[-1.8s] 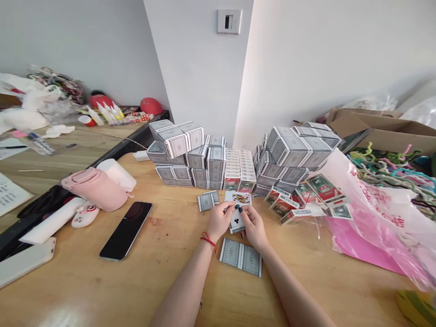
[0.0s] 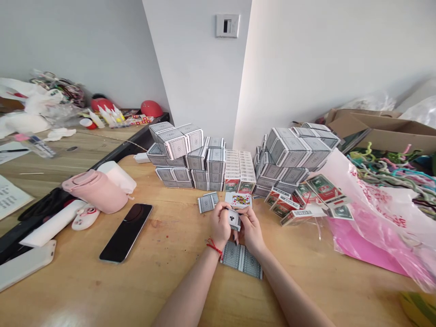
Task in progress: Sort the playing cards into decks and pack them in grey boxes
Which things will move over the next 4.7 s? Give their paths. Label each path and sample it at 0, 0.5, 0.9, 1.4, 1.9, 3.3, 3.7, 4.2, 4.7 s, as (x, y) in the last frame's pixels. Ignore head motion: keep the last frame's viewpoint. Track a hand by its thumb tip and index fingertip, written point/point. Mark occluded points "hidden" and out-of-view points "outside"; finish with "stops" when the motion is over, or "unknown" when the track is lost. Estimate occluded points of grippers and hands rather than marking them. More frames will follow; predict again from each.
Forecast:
folded playing cards (ace of clubs on top): (234, 220) (236, 222) (233, 222) (236, 220) (238, 219) (238, 218) (233, 219) (238, 211) (240, 211)
left hand: (226, 211)/(230, 211) (231, 210)/(232, 211) (226, 205)/(232, 212) (237, 208)/(238, 213) (237, 208)/(242, 210) (235, 210)/(239, 208) (232, 206)/(236, 208) (233, 209)/(237, 208) (230, 211)/(236, 208)
right hand: (239, 214)/(239, 215) (242, 211)/(232, 216) (238, 215)/(230, 223) (239, 213)/(233, 220) (241, 213)/(238, 224) (239, 214)/(233, 219) (238, 217)/(227, 216) (245, 213)/(238, 209) (250, 211)/(245, 206)

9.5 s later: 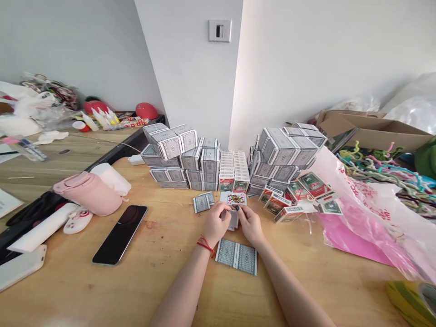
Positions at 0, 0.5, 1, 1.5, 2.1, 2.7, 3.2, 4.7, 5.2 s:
left hand: (227, 212)/(231, 212) (222, 210)/(231, 202) (228, 209)/(231, 206) (227, 211)/(232, 209) (223, 214)/(232, 206) (222, 212)/(228, 205) (226, 210)/(224, 199) (230, 210)/(231, 209) (227, 212)/(232, 208)

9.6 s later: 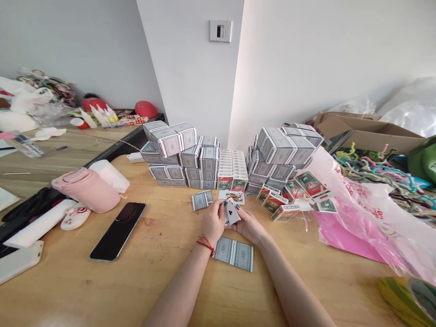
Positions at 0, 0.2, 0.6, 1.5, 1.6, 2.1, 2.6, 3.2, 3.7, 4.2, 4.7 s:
left hand: (223, 206)/(226, 202) (223, 207)/(228, 202) (215, 204)/(215, 195) (236, 219)/(231, 218) (236, 219)/(231, 219) (233, 221)/(231, 223) (233, 222)/(233, 223) (238, 219)/(234, 221) (232, 208)/(232, 213) (234, 214)/(224, 214) (238, 224)/(235, 223)
right hand: (237, 209)/(229, 208) (236, 213)/(228, 208) (240, 206)/(233, 203) (242, 203)/(240, 196) (240, 204)/(238, 198) (237, 209)/(238, 201) (237, 209)/(236, 204) (242, 206)/(243, 201) (233, 219)/(240, 196) (238, 208)/(240, 197) (249, 201)/(244, 193)

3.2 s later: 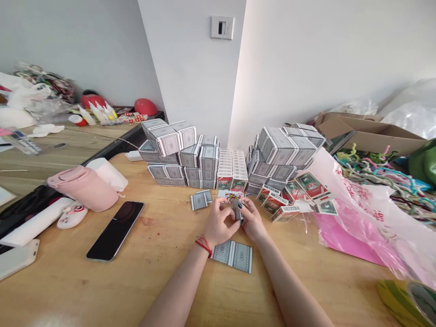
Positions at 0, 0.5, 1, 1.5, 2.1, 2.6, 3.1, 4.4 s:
left hand: (237, 220)/(234, 222) (231, 208)/(231, 214) (233, 215)/(223, 215) (237, 225)/(234, 224) (227, 215)/(229, 200) (225, 215)/(229, 198) (225, 216)/(230, 199) (226, 207)/(225, 197)
right hand: (241, 207)/(243, 201) (232, 220)/(239, 197) (238, 209)/(239, 197) (249, 202)/(244, 193) (238, 205)/(234, 202) (236, 207)/(232, 203) (235, 209)/(231, 207) (234, 210)/(233, 211)

